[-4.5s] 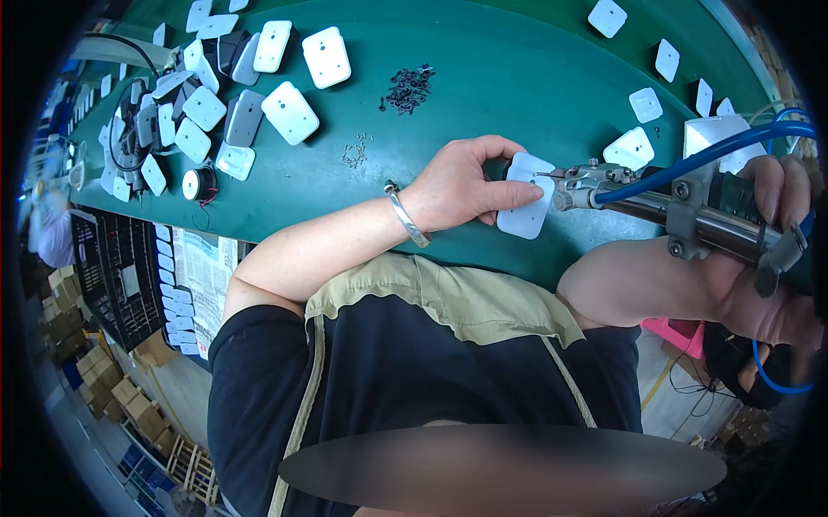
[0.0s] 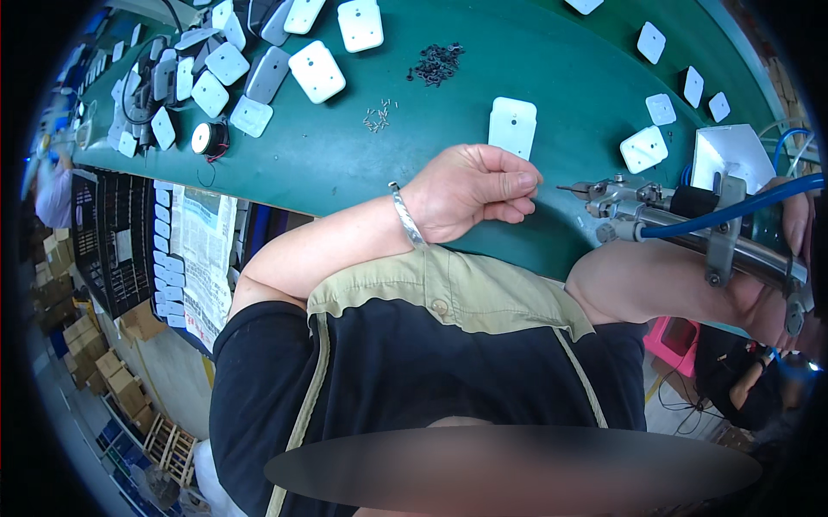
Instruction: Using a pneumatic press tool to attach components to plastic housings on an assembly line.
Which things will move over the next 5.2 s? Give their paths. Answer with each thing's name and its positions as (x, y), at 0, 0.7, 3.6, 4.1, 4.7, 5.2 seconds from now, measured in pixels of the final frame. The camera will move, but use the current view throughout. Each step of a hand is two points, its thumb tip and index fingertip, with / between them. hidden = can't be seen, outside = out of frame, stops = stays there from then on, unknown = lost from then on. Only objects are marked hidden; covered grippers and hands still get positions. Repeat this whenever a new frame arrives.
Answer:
pneumatic screwdriver with blue hose: (712, 235) (717, 229) (723, 192) (711, 139) (707, 160) (726, 213)
white plastic housing: (512, 128) (512, 128) (481, 108) (530, 134) (541, 134) (491, 100)
left hand: (532, 176)/(542, 180) (549, 161)/(552, 181) (488, 110)/(490, 79) (531, 126)/(539, 107) (542, 127)/(548, 107) (496, 88)/(501, 68)

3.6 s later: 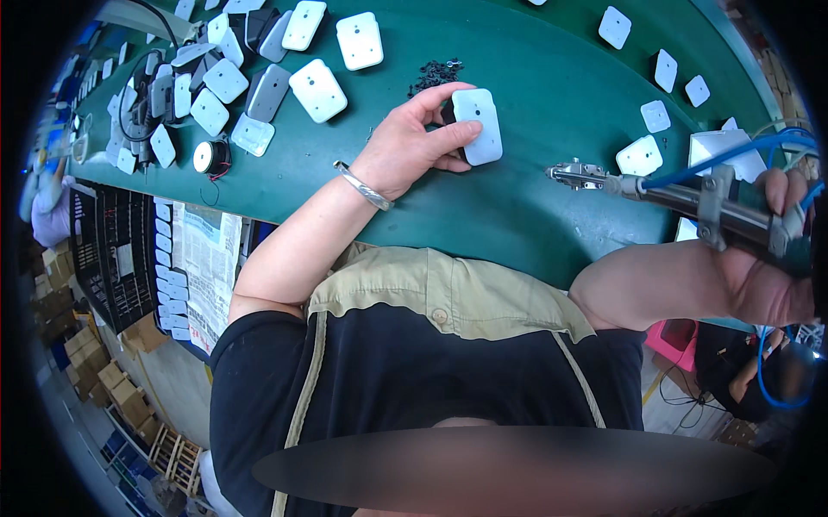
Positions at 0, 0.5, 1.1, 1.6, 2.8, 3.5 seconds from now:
pneumatic screwdriver with blue hose: (709, 209) (698, 159) (694, 180) (712, 228) (714, 156) (701, 167)
white plastic housing: (476, 125) (524, 149) (536, 149) (485, 117) outside hidden
white plastic housing: (575, 18) (575, 18) (575, 18) (575, 18) outside (524, 161)
left hand: (484, 129)/(484, 96) (526, 143)/(533, 121) (536, 144)/(542, 122) (491, 107)/(494, 85) outside (535, 168)/(534, 139)

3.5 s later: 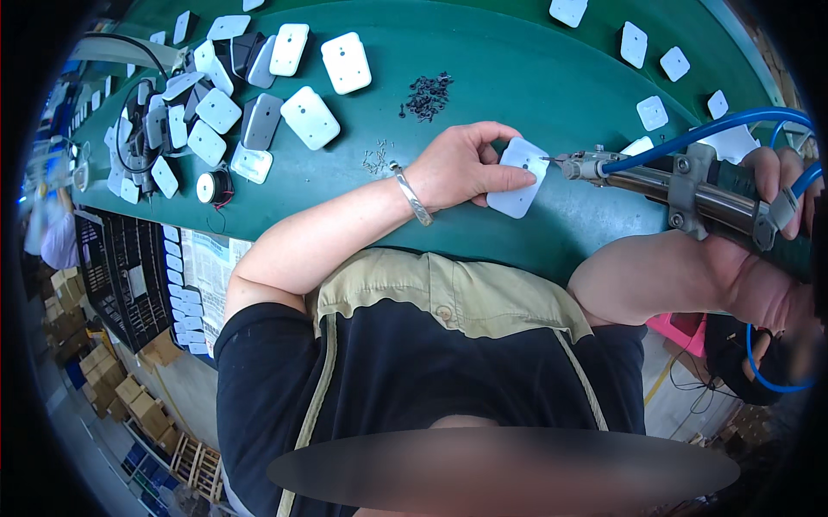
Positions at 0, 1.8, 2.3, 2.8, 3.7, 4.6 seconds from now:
pneumatic screwdriver with blue hose: (692, 194) hidden (666, 213) (676, 225) (693, 247) (709, 219)
white plastic housing: (517, 178) (521, 155) (517, 158) (513, 151) (501, 139) outside
left hand: (530, 182)/(529, 150) (522, 150)/(526, 124) (523, 155)/(524, 126) (512, 152)/(509, 119) (509, 137)/(507, 112) outside

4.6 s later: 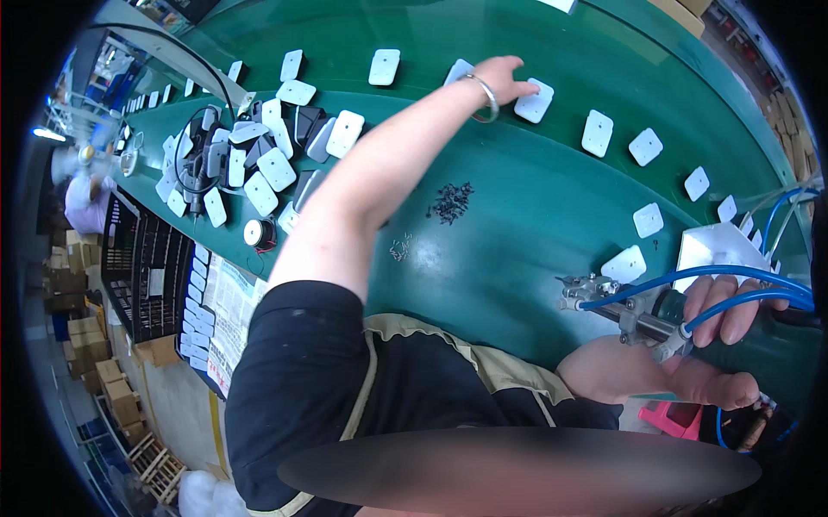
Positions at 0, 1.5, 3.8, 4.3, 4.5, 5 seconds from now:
pneumatic screwdriver with blue hose: (647, 323) (631, 316) hidden (618, 328) (611, 333) (621, 375)
white plastic housing: (533, 101) (510, 290) (513, 264) (518, 270) (516, 272) (494, 245)
left hand: (540, 91)/(525, 62) (520, 292)/(520, 265) (508, 264)/(514, 239) (513, 267)/(520, 246) (513, 271)/(520, 249) (500, 227)/(505, 211)
right hand: (734, 433)/(789, 300) (776, 398)/(805, 265) unknown

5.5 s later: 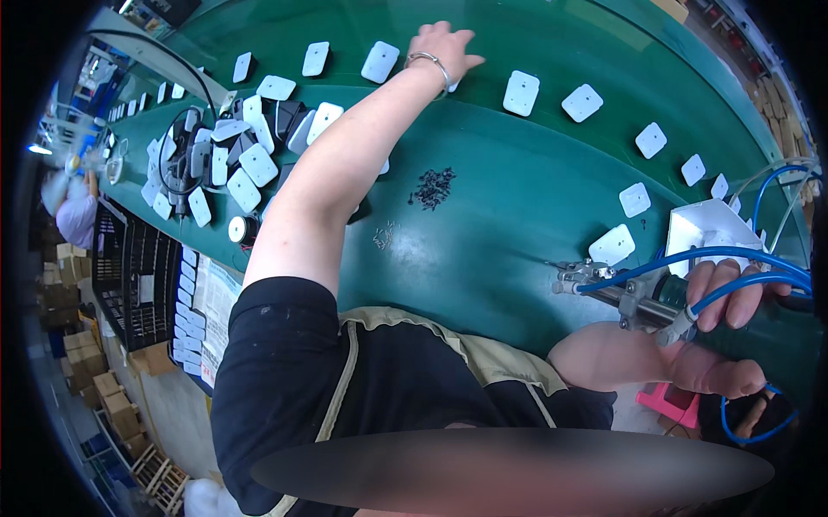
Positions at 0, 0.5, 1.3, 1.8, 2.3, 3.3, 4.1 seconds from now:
pneumatic screwdriver with blue hose: (644, 302) (643, 286) (627, 306) (602, 294) (625, 302) (639, 303) (604, 314)
white plastic housing: (521, 93) (520, 91) (497, 282) (494, 278) (486, 258) (483, 246) (499, 257)
left hand: (488, 63)/(472, 39) (534, 91)/(523, 70) (514, 279)/(516, 258) (507, 275)/(517, 250) (500, 254)/(508, 233) (497, 246)/(502, 222) (506, 253)/(514, 236)
right hand: (737, 421)/(792, 277) (746, 370)/(788, 252) (684, 366)/(733, 332) (723, 364)/(753, 283) (772, 383)/(813, 286) (781, 406)/(820, 284) (751, 427)/(789, 277)

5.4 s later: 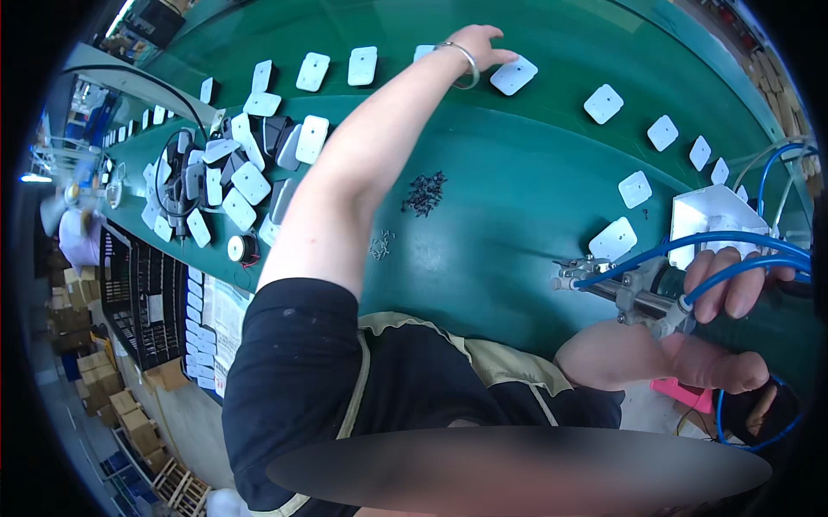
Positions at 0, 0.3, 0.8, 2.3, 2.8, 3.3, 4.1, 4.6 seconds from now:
pneumatic screwdriver with blue hose: (644, 304) (640, 279) (641, 289) (640, 289) (626, 302) (611, 316) (604, 318) (600, 319)
white plastic housing: (514, 75) (510, 79) (489, 216) (468, 265) (476, 266) (480, 264) stops
left hand: (511, 59)/(499, 33) (527, 84)/(524, 65) (511, 195)/(508, 170) (494, 257)/(496, 233) (501, 256)/(507, 238) (498, 250)/(509, 234) (499, 253)/(503, 229) (499, 256)/(510, 238)
right hand: (734, 416)/(795, 256) (730, 402)/(787, 234) (773, 390)/(807, 281) (791, 389)/(814, 290) unknown

